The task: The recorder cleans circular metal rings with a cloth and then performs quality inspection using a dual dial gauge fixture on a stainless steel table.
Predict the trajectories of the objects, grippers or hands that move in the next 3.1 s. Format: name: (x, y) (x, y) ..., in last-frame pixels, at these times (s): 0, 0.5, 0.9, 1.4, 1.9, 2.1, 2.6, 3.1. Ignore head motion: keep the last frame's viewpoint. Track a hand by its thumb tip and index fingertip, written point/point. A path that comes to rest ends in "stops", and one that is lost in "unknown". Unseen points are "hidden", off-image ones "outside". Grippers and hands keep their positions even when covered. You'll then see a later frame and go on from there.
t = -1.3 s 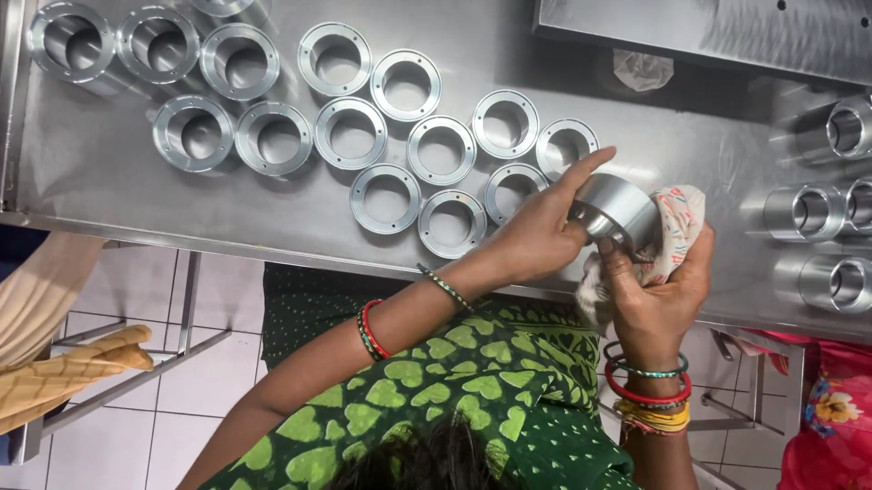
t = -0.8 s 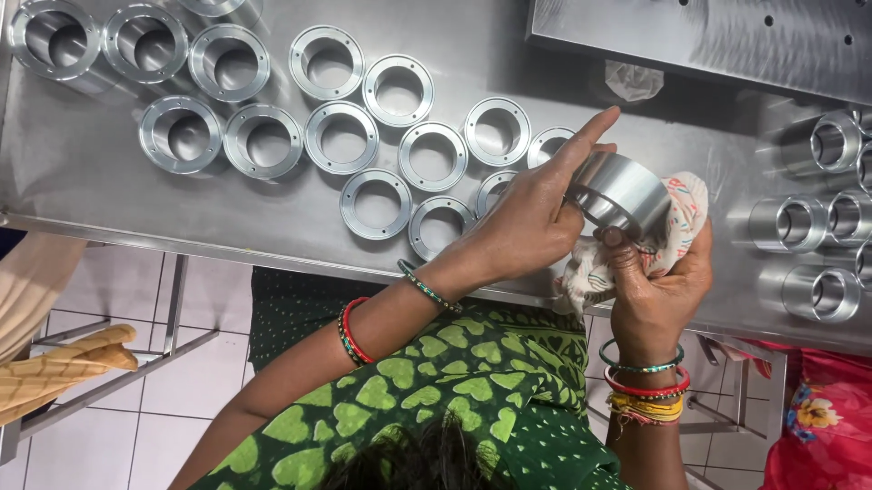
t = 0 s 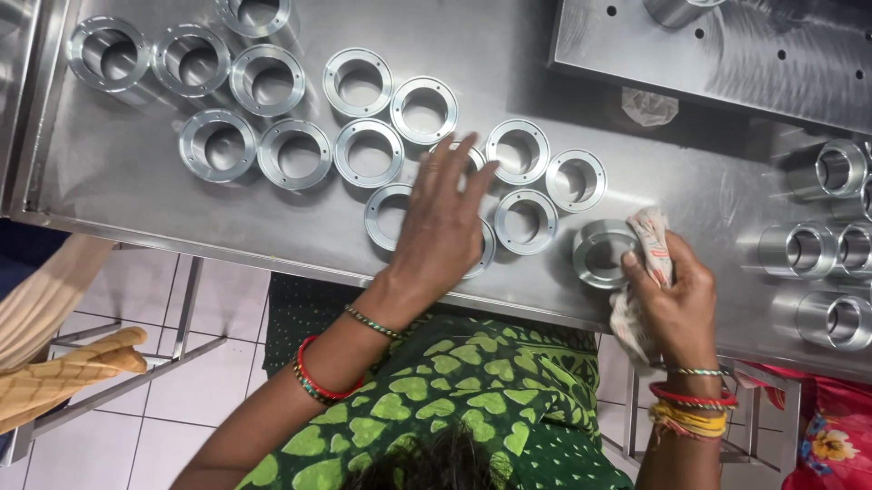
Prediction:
white patterned cloth: (647, 265) (667, 225) (559, 228) (504, 208) (423, 174) (378, 155) (293, 90) (311, 59)
metal ring: (606, 253) (536, 246) (536, 246) hidden hidden hidden (317, 186) (286, 153)
metal ring: (108, 54) (108, 54) (108, 54) (108, 54) (108, 54) (108, 54) (43, 55) (56, 3)
metal ring: (191, 60) (191, 60) (191, 60) (191, 60) (127, 55) (96, 44) outside outside
metal ring: (267, 80) (267, 80) (267, 80) (267, 80) (219, 68) (188, 36) outside outside
metal ring: (253, 10) (253, 10) (253, 10) (253, 10) outside outside outside outside
metal ring: (218, 144) (218, 144) (218, 144) (218, 144) (93, 164) (38, 176) (13, 181) (32, 177)
metal ring: (294, 154) (294, 154) (294, 154) (294, 154) (187, 167) (137, 152) (76, 122) (61, 100)
metal ring: (357, 82) (357, 82) (357, 82) (357, 82) (288, 40) (259, 8) outside outside
metal ring: (424, 110) (424, 110) (424, 110) (402, 136) (324, 103) (286, 84) (228, 47) (233, 9)
metal ring: (368, 152) (368, 152) (368, 152) (347, 177) (253, 128) (203, 107) (125, 31) outside
metal ring: (456, 166) (456, 166) (456, 166) (421, 202) (331, 178) (293, 162) hidden hidden
metal ring: (516, 151) (516, 151) (516, 151) (482, 156) (402, 106) (363, 78) (312, 11) outside
metal ring: (575, 180) (575, 180) (575, 180) (536, 175) (463, 138) (425, 126) hidden hidden
metal ring: (392, 216) (392, 216) hidden hidden hidden hidden (166, 210) hidden
metal ring: (470, 248) (470, 248) (470, 248) (434, 270) (332, 250) (298, 235) (232, 193) hidden
metal ring: (525, 220) (525, 220) (525, 220) (473, 222) (396, 196) (353, 184) (272, 137) (241, 95)
left hand: (476, 208)/(497, 165) (335, 174)/(352, 158) (419, 226)/(422, 182) (412, 254)/(388, 220) (302, 226)/(290, 201) (265, 214)/(258, 177) (232, 136)/(218, 101) (276, 110)/(269, 77)
right hand: (623, 259)/(637, 229) (656, 215)/(664, 199) (579, 250)/(563, 209) (483, 241)/(494, 196) (409, 210)/(416, 162) (365, 201)/(363, 138) (274, 132)/(281, 63) (329, 102)/(326, 28)

